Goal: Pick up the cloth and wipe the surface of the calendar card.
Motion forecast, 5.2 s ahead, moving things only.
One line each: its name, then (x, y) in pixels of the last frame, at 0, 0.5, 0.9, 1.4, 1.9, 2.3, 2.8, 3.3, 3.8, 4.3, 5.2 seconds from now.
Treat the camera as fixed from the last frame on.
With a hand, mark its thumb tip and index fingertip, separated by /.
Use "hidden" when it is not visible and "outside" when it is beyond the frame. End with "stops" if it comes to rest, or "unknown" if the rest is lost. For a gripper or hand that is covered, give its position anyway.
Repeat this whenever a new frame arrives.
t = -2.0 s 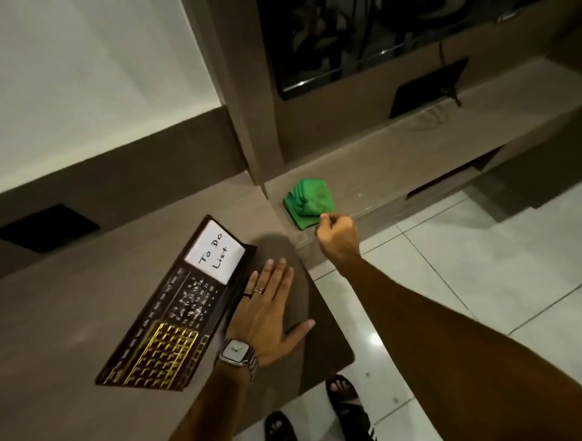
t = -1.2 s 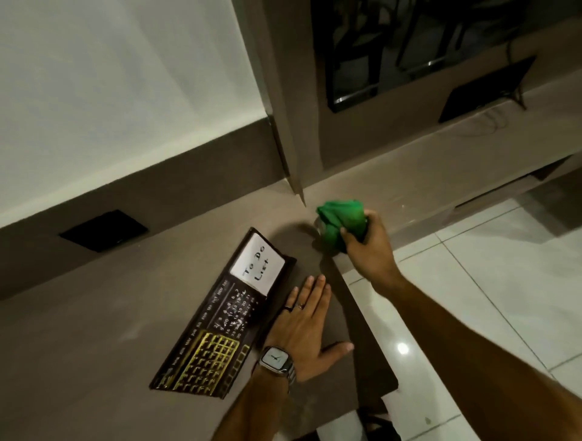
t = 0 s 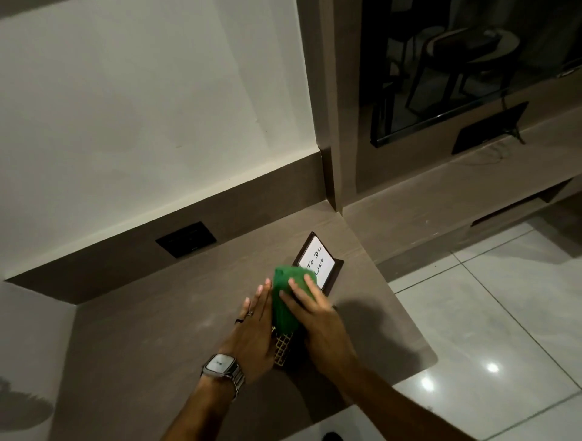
green cloth: (291, 296) (323, 291) (336, 291) (321, 317) (303, 358) (322, 309) (333, 281) (303, 298) (300, 308) (311, 284) (352, 276)
right hand: (302, 322)/(283, 290) (335, 316)/(314, 280) (337, 311)/(331, 278) (318, 345)/(304, 310) (319, 395)/(293, 362) (321, 335)/(312, 309) (330, 308)/(330, 269) (316, 323)/(299, 289) (314, 333)/(291, 304) (329, 315)/(307, 279) (359, 302)/(348, 267)

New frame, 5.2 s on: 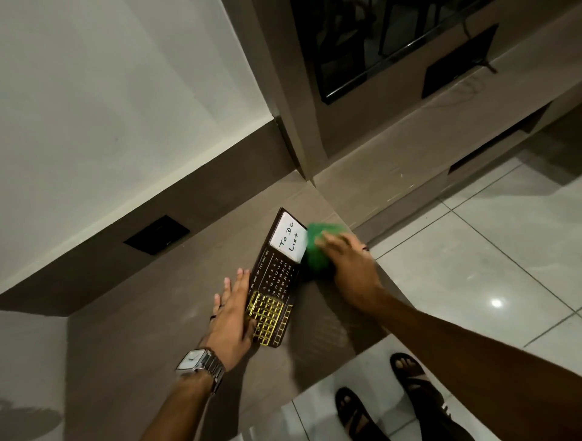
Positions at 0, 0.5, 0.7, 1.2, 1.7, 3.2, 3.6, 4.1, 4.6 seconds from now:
green cloth: (324, 245) (313, 251) (316, 255) (303, 279) (307, 274) (289, 300) (272, 243) (269, 240) (273, 278)
right hand: (335, 268)/(318, 236) (318, 277)/(304, 248) (312, 285)/(301, 254) (299, 307)/(290, 274) (303, 307)/(292, 274) (289, 332)/(276, 293) (284, 277)/(262, 240) (293, 263)/(258, 239) (295, 304)/(264, 279)

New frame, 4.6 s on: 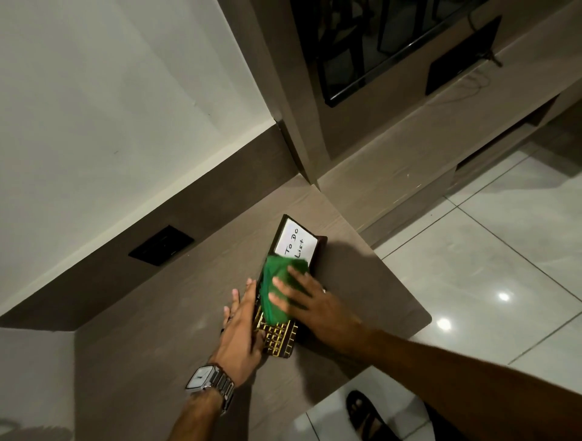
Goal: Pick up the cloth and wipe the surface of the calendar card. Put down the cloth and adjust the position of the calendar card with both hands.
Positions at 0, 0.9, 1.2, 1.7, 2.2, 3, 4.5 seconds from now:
green cloth: (282, 287) (284, 290) (289, 324) (302, 301) (286, 368) (293, 360) (356, 199)
left hand: (260, 332)/(250, 280) (261, 333)/(250, 279) (263, 330)/(250, 280) (259, 320)/(251, 279) (261, 324)/(249, 279) (259, 333)/(254, 279) (361, 287)/(344, 253)
right hand: (305, 313)/(273, 289) (304, 324)/(272, 289) (308, 353)/(276, 323) (309, 336)/(284, 300) (309, 393)/(275, 386) (300, 387)/(286, 378) (319, 211)/(304, 199)

